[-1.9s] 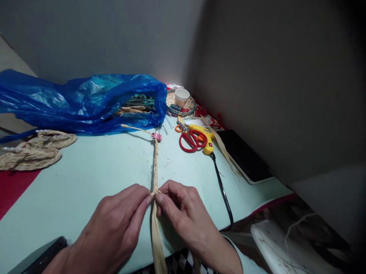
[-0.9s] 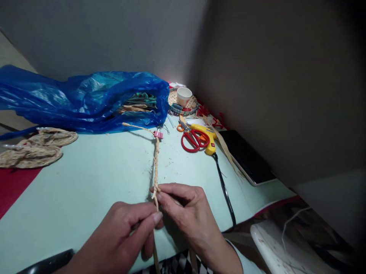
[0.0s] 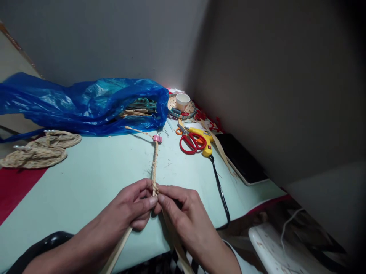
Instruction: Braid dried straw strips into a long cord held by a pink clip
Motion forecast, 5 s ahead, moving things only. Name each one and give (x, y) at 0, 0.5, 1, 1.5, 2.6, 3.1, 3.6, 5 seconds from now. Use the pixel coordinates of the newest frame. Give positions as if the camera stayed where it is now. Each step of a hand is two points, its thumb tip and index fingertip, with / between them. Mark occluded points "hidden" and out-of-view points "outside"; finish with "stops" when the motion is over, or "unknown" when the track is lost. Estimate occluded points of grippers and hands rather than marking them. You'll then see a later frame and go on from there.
left hand: (165, 194)/(159, 197) (161, 191)/(154, 204) (162, 198)/(151, 207) (160, 196)/(153, 209) (148, 234)/(158, 236) (162, 200)/(164, 199) (162, 194)/(161, 208) (144, 212)/(145, 216)
right hand: (158, 195)/(142, 200) (160, 201)/(160, 209) (167, 207)/(165, 220) (154, 223)/(151, 228) (153, 197)/(147, 216) (156, 198)/(146, 218) (162, 204)/(152, 214) (157, 200)/(157, 211)

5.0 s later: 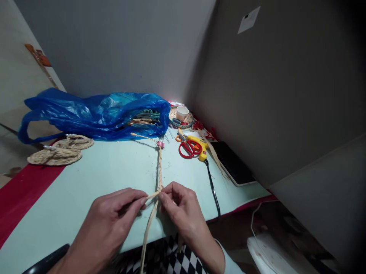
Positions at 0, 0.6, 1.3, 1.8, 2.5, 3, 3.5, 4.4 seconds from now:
left hand: (148, 201)/(149, 205) (150, 203)/(153, 209) (161, 193)/(156, 203) (164, 196)/(157, 205) (162, 199)/(158, 208) (155, 215)/(159, 219) unknown
right hand: (159, 192)/(159, 202) (159, 196)/(158, 201) (161, 201)/(160, 212) (163, 223)/(154, 214) (158, 196)/(155, 209) (158, 200)/(155, 211) (157, 198)/(156, 208) (167, 216)/(163, 227)

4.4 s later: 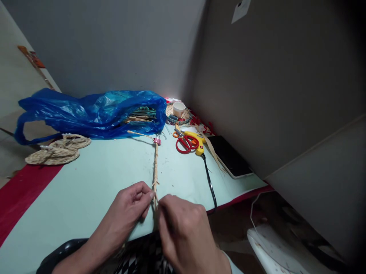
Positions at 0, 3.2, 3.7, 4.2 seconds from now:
braided straw cord: (156, 177) (116, 110) (154, 119) (158, 127)
left hand: (159, 190)/(151, 204) (109, 122)/(108, 118) (154, 129)/(152, 134) (155, 138)/(155, 142)
right hand: (163, 208)/(159, 219) (158, 126)/(157, 128) (158, 127)/(157, 128) unknown

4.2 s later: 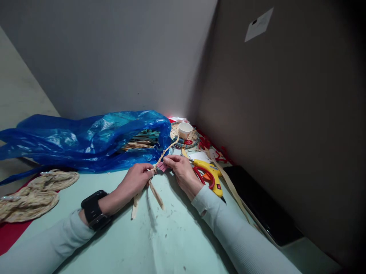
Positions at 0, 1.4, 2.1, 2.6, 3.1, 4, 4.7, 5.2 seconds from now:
braided straw cord: (161, 157) (158, 164) (161, 165) (162, 167) (161, 166) (163, 167) (163, 171) (160, 169)
left hand: (158, 172)/(158, 177) (163, 188)/(159, 190) (164, 191)/(158, 194) (164, 196)/(157, 201) (161, 206)/(162, 217) (164, 193)/(161, 203) (160, 195)/(155, 205) (162, 198)/(159, 203)

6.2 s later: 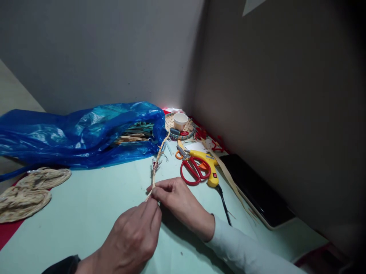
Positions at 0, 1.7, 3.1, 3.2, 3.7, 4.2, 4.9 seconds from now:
left hand: (153, 215)/(163, 211) (155, 194)/(150, 195) (152, 216)/(157, 221) (148, 192)/(149, 197) (156, 190)/(152, 199) (158, 195)/(148, 206) (153, 197)/(148, 204)
right hand: (155, 192)/(153, 205) (147, 195)/(152, 207) (156, 195)/(152, 209) (154, 194)/(151, 209) (156, 197)/(156, 211) (153, 223)/(150, 229) (159, 210)/(167, 220)

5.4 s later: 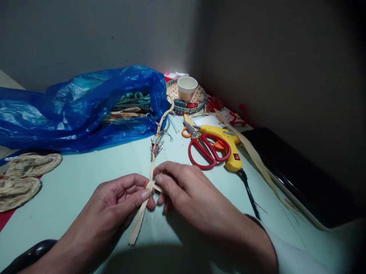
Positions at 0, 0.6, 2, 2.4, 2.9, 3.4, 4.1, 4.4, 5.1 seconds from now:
braided straw cord: (154, 149) (151, 147) (151, 144) (154, 147) (153, 146) (152, 147) (152, 150) (150, 151) (147, 145)
left hand: (155, 190)/(153, 204) (153, 184)/(150, 202) (156, 186)/(149, 185) (154, 185)/(154, 185) (150, 189)/(144, 205) (152, 225)/(154, 226) (154, 185)/(147, 198) (154, 189)/(145, 201) (155, 192)/(149, 197)
right hand: (157, 175)/(154, 190) (151, 168)/(150, 167) (157, 162)/(156, 165) (152, 196)/(154, 200) (154, 185)/(149, 198) (150, 189)/(152, 209) (160, 192)/(159, 211) (160, 211)/(156, 220) (143, 210)/(155, 209)

